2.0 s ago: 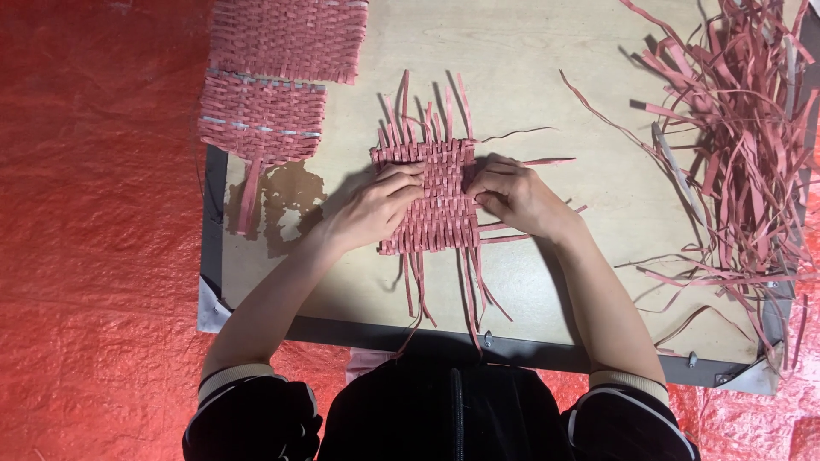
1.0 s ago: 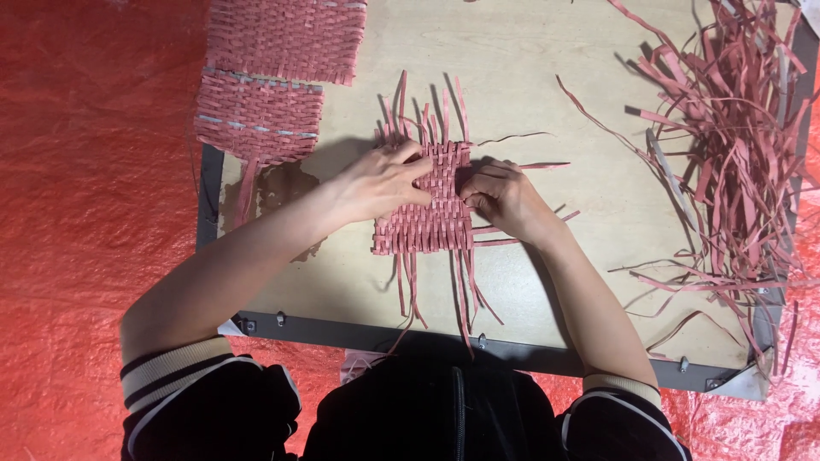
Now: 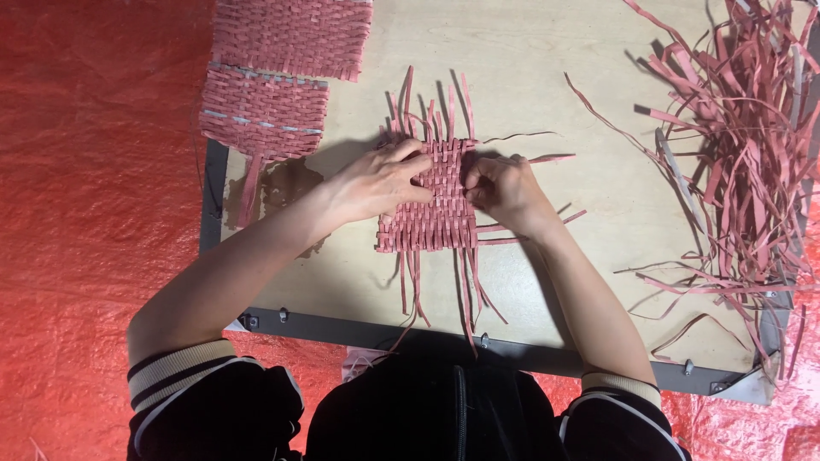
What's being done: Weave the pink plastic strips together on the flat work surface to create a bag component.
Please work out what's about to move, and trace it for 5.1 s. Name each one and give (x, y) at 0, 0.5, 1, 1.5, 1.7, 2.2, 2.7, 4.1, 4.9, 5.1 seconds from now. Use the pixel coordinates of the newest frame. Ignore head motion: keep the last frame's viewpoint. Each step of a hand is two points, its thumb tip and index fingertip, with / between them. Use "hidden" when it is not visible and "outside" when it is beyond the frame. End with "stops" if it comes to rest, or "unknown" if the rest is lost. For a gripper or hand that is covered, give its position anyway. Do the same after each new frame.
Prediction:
right hand: (466, 197)/(469, 189) (464, 203)/(475, 195) (466, 200)/(472, 194) (468, 201)/(460, 193) (466, 199)/(461, 192) (468, 198)/(435, 192) (461, 198)/(430, 191) (465, 205)/(465, 193) stops

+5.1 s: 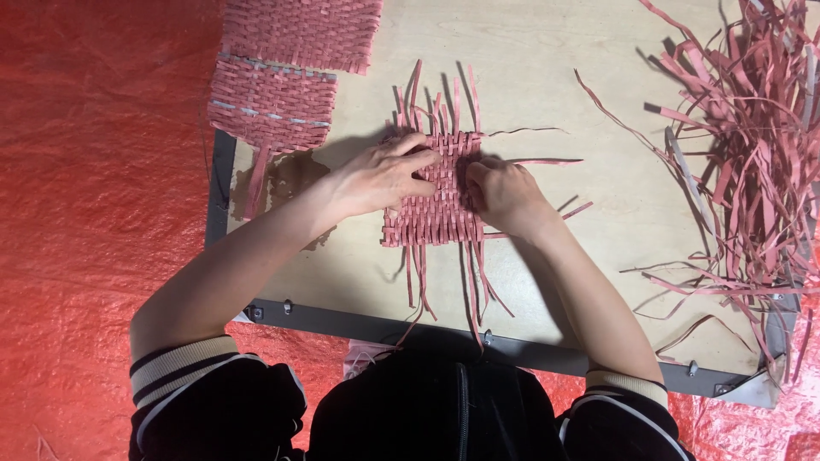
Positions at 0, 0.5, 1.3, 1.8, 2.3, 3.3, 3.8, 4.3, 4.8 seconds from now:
small pink woven panel with loose strip ends: (433, 188) (435, 191) (433, 189) (432, 187) (431, 189) (431, 193) (432, 196) (431, 186) (412, 191)
left hand: (398, 209)/(418, 196) (402, 207)/(417, 197) (395, 211)/(433, 192) (393, 211)/(425, 190) (394, 211)/(417, 197) (419, 222)/(427, 179) (438, 237)/(434, 185) (411, 193)/(374, 141) (406, 217)/(393, 179)
right hand: (474, 192)/(475, 192) (470, 199)/(475, 187) (477, 199)/(475, 188) (476, 195)/(473, 186) (473, 192)/(470, 190) (472, 194)/(472, 192) (476, 200)/(469, 194) (491, 195)/(487, 192) (482, 205)/(487, 199)

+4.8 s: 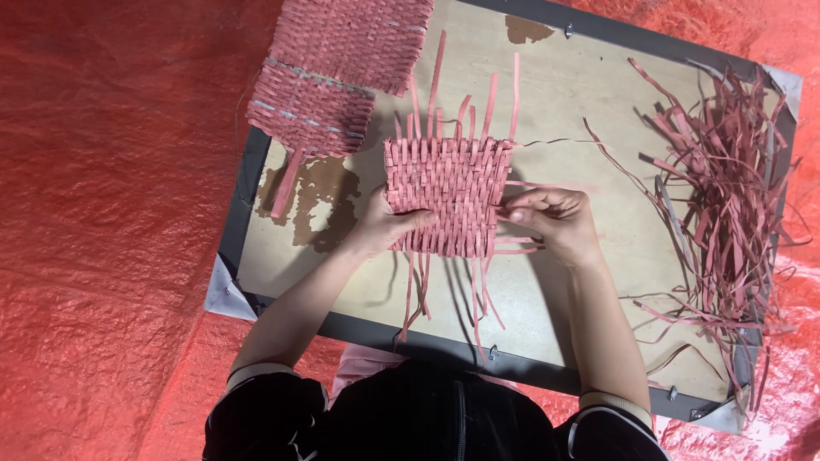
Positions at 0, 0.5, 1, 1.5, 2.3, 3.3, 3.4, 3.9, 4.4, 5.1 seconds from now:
small pink woven panel with loose strip ends: (446, 196) (462, 214) (455, 211) stops
left hand: (436, 220)/(427, 184) (444, 232)/(439, 199) (444, 228)/(439, 200) (443, 228)/(438, 200) (443, 226)/(439, 198) (443, 228)/(440, 201) (443, 227)/(438, 199) (444, 228)/(440, 202) stops
right hand: (510, 213)/(515, 208) (508, 234)/(498, 218) (494, 225)/(494, 219) (493, 219)/(496, 216) (489, 221)/(489, 220) (487, 223)/(499, 223) (485, 223)/(495, 222) (484, 219)/(496, 223) (485, 214)/(496, 221) (488, 223)/(494, 224)

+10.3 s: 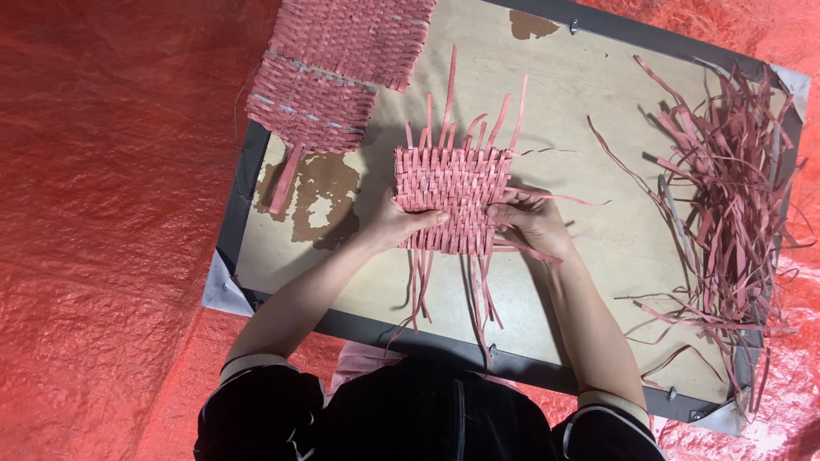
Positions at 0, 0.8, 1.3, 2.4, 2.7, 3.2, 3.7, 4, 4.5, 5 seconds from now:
small pink woven panel with loose strip ends: (448, 200) (451, 198) (453, 202) (450, 195) (459, 186) (462, 192) (459, 197) stops
left hand: (446, 221)/(442, 195) (449, 217)/(446, 191) (449, 220)/(443, 194) (428, 218)/(422, 195) (441, 216)/(437, 199) (442, 219)/(437, 198) (440, 224)/(436, 203) (434, 223)/(431, 205) (441, 224)/(438, 204) (422, 221)/(418, 204)
right hand: (484, 212)/(494, 209) (484, 200)/(492, 199) (492, 212)/(495, 211) (489, 198)/(493, 202) (510, 199)/(511, 204) (523, 224)/(515, 209) (508, 214)/(510, 214) (510, 226)/(511, 217) (500, 203)/(501, 214) (493, 209)/(493, 216)

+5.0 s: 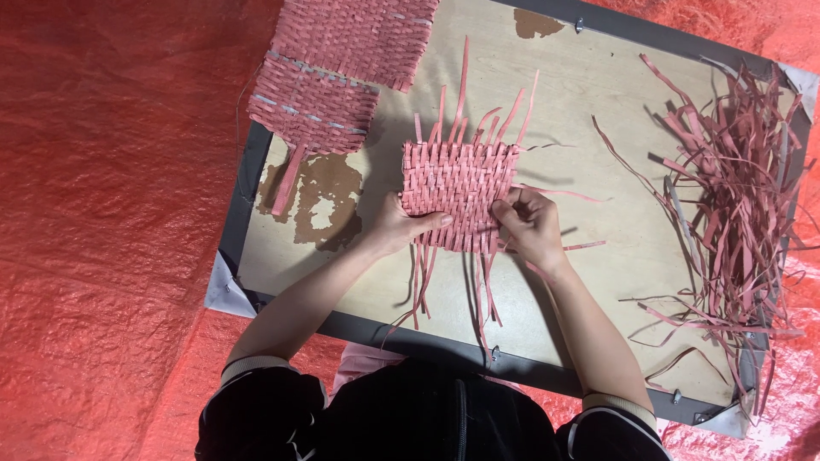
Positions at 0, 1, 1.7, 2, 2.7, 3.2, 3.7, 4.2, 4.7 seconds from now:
small pink woven panel with loose strip ends: (456, 197) (451, 194) (451, 196) (453, 197) (454, 183) (469, 197) (483, 199) stops
left hand: (422, 222)/(418, 204) (425, 220)/(420, 201) (426, 224)/(420, 202) (447, 225)/(438, 200) (436, 203)/(427, 183) (455, 215)/(450, 197) (458, 221)/(435, 191) (445, 209)/(436, 202) (452, 209)/(443, 215)
right hand: (493, 211)/(494, 217) (491, 204)/(495, 210) (492, 211)/(493, 208) (484, 205)/(489, 212) (515, 200)/(510, 201) (630, 184)/(635, 176) (481, 216)/(476, 207) stops

